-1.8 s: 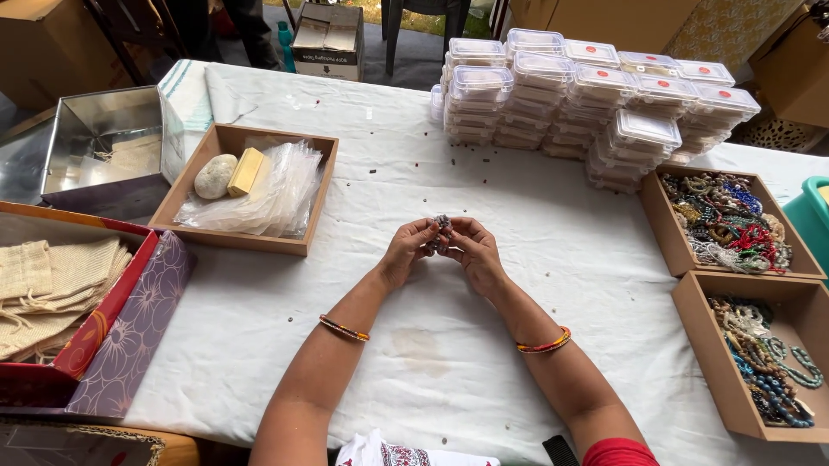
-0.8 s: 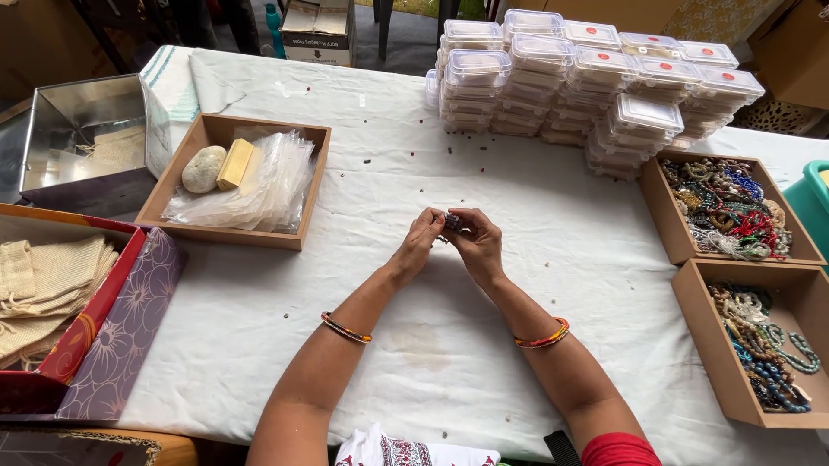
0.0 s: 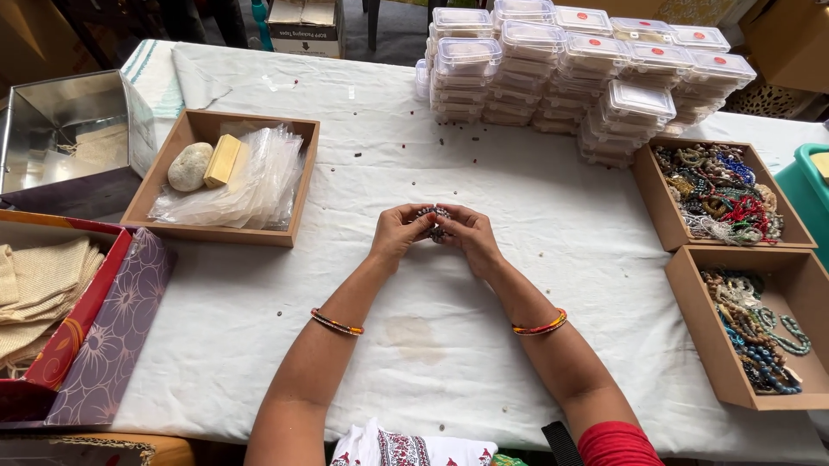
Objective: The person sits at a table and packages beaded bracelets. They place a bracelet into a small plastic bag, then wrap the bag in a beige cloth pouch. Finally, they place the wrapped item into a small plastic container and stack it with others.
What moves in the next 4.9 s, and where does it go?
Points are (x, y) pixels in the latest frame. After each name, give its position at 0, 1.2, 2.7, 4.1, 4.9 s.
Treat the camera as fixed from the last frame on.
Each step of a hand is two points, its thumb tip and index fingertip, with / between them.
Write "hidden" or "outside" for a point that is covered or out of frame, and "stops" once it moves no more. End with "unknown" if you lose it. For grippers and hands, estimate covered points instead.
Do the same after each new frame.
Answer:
dark beaded bracelet: (435, 221) (431, 231) (431, 243) (436, 243) (449, 224)
left hand: (432, 216)/(434, 209) (432, 218)/(424, 214) (245, 187)/(232, 188) (345, 196)/(340, 198) (453, 255)/(427, 239)
right hand: (441, 218)/(436, 208) (459, 203)/(419, 217) (433, 230)/(424, 228) (435, 230)/(427, 225) (448, 218)/(444, 208)

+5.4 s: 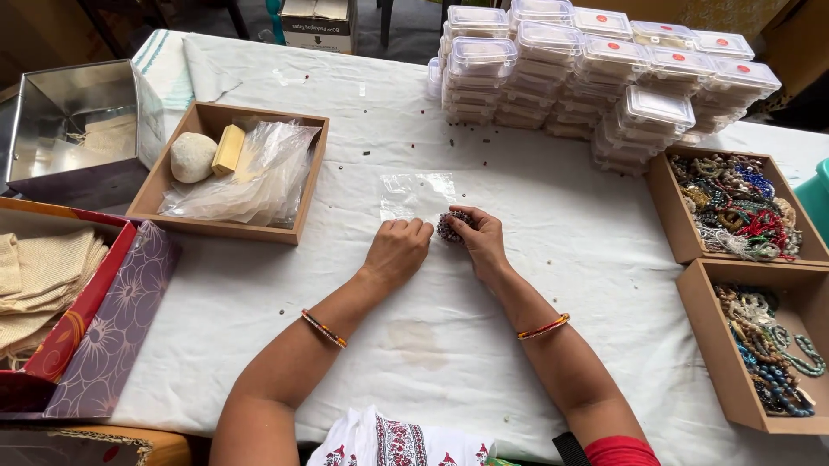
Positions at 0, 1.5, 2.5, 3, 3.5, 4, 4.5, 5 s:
dark beaded bracelet: (452, 227) (448, 221) (450, 227) (439, 242) (430, 244) (428, 239) (418, 229) (420, 226)
small clear plastic bag: (417, 207) (412, 210) (421, 215) (419, 218) (427, 228) (439, 215) (439, 210) (437, 207)
left hand: (422, 237)/(420, 235) (408, 229)/(425, 221) (424, 253)/(450, 221) (428, 245)/(451, 214) (437, 228)/(444, 188) (441, 219)/(420, 171) (414, 208)/(423, 210) (413, 221)/(425, 200)
right hand: (452, 218)/(449, 208) (449, 218)/(445, 201) (443, 227)/(448, 213) (434, 249)/(432, 237) (430, 247)/(434, 230) (453, 217)/(461, 217) (464, 204)/(468, 198) (457, 209)/(460, 208)

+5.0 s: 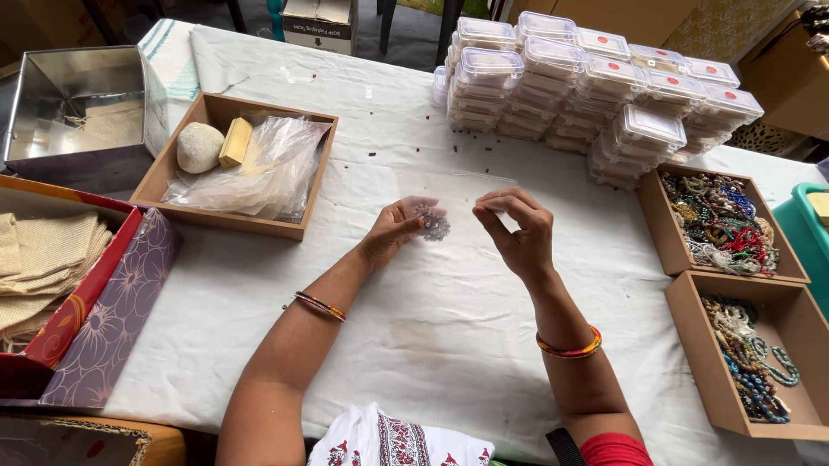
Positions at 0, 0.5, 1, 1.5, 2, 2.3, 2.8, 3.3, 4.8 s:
dark beaded bracelet: (433, 225) (415, 232) (425, 228) (426, 227) (427, 233) (427, 232) (425, 223) (416, 225) (444, 242)
small clear plastic bag: (451, 207) (444, 217) (449, 217) (453, 215) (453, 222) (451, 223) (457, 218) (452, 228) (454, 225)
left hand: (426, 221)/(435, 200) (426, 218)/(426, 212) (427, 222)/(433, 219) (426, 214)/(435, 214) (432, 226)/(434, 211) (432, 219)/(432, 207) (425, 216)/(428, 203) (407, 221)/(423, 211) (444, 227)/(438, 230)
right hand: (472, 210)/(475, 209) (469, 222)/(474, 214) (471, 222)/(472, 218) (474, 219)/(477, 217) (475, 219)/(475, 216) (477, 216)/(475, 211) (471, 220)/(470, 215) (473, 219)/(471, 212) (457, 226)/(453, 222)

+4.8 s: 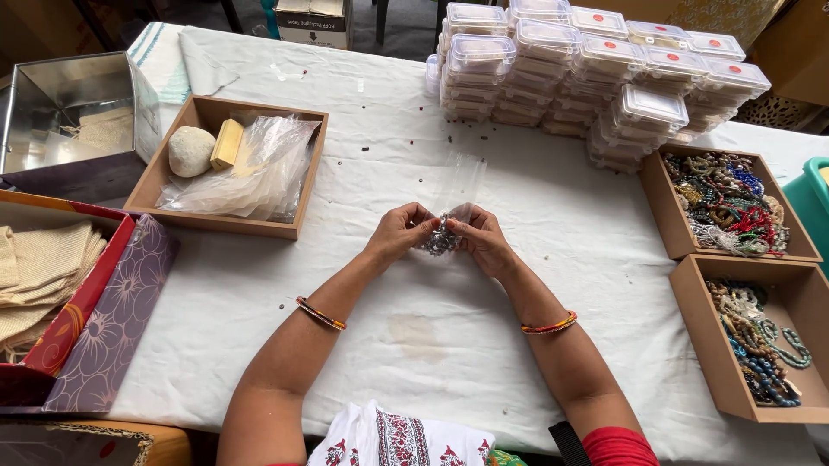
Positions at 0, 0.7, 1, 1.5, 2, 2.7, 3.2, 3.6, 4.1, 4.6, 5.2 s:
dark beaded bracelet: (439, 238) (440, 244) (438, 248) (435, 247) (428, 240) (434, 236) (433, 222) (429, 222) hidden hidden hidden
small clear plastic bag: (448, 220) (441, 228) (441, 230) (439, 242) (436, 239) (434, 236) (433, 222) (429, 220) (438, 215) (430, 220) (421, 225)
left hand: (438, 222)/(433, 226) (437, 222)/(435, 224) (438, 226)/(434, 222) (437, 232)/(435, 223) (420, 224)/(426, 222) (434, 218)/(427, 219) (435, 209)/(432, 205) (422, 206)/(427, 205) (436, 215)/(434, 200) (422, 217)/(428, 208) (7, 274)/outside
right hand: (451, 221)/(448, 217) (447, 222)/(441, 221) (446, 225)/(440, 218) (447, 232)/(442, 222) (430, 259)/(427, 221) (445, 210)/(433, 210) (446, 210)/(440, 203) (441, 222)/(436, 205) (438, 222)/(438, 198) (436, 220)/(432, 211) (428, 225)/(421, 215)

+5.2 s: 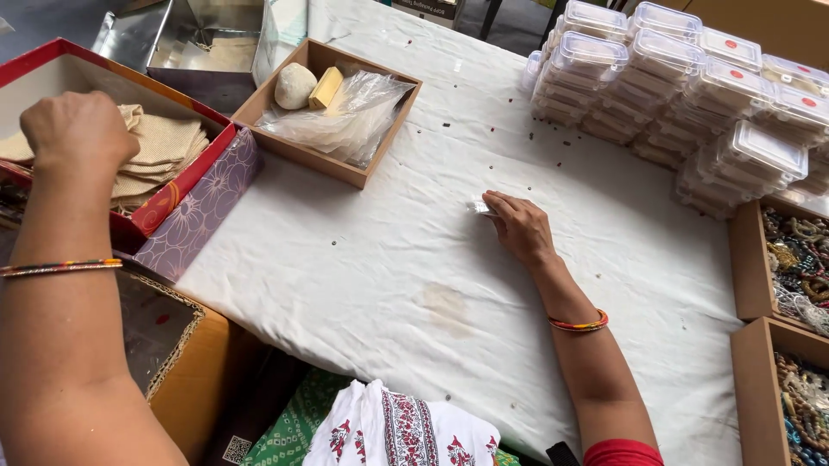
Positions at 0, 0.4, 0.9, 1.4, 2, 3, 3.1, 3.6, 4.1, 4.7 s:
dark beaded bracelet: hidden hidden hidden hidden (497, 203) (497, 206) (493, 203) (510, 187) (494, 194) (494, 204)
small clear plastic bag: (481, 207) (483, 208) (484, 210) (490, 206) (497, 201) (498, 203) (494, 201) (509, 183) (494, 192) (494, 202)
beige cloth pouch: (114, 123) (303, 144) (500, 165) (487, 164) (490, 170) (488, 173) (488, 173) (485, 170) (487, 172) (493, 166)
left hand: (122, 141)/(95, 130) outside (481, 174)/(481, 168) (478, 177)/(487, 175) (480, 198)/(491, 180) (489, 196)/(487, 200) (488, 191)/(486, 197) (476, 173)/(481, 179) (481, 188)/(486, 175) (480, 190)/(498, 181)
right hand: (487, 209)/(484, 197) (490, 213)/(487, 199) (493, 218)/(488, 202) (506, 209)/(500, 202) (496, 203)/(509, 184) (501, 203)/(500, 187) (497, 203)/(500, 182) (500, 198)/(511, 176) (488, 204)/(496, 189) (508, 192)/(509, 194)

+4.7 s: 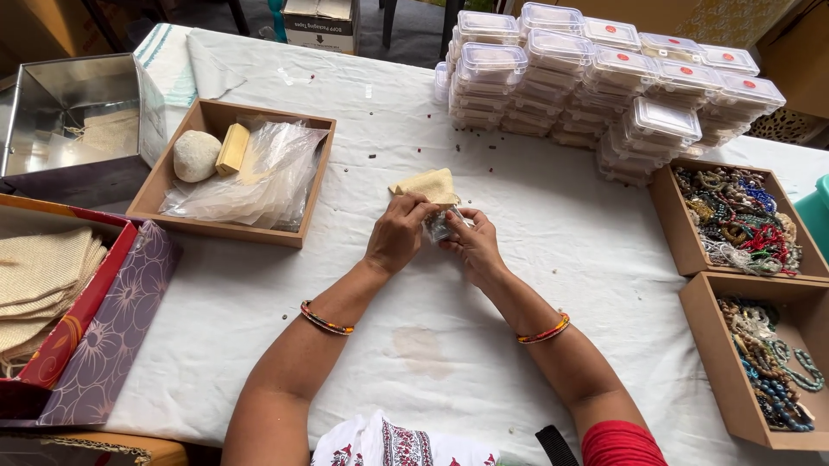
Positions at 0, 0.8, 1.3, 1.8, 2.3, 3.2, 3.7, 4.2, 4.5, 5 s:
small clear plastic bag: (438, 227) (443, 224) (457, 220) (432, 233) (441, 229) hidden hidden hidden hidden hidden
left hand: (420, 220)/(435, 207) (423, 221)/(425, 200) (436, 229)/(437, 223) (421, 202)/(416, 189) (434, 211)/(435, 206) (435, 220)/(430, 203) (436, 219)/(436, 208) (422, 219)/(420, 188) (428, 220)/(408, 172) (416, 230)/(418, 216)
right hand: (449, 214)/(449, 214) (452, 212)/(459, 209) (457, 212)/(467, 205) (442, 222)/(445, 206) (448, 222)/(462, 205) (436, 233)/(447, 212) (435, 229)/(455, 206) (431, 245)/(428, 213) (430, 242)/(429, 217) (427, 234)/(431, 217)

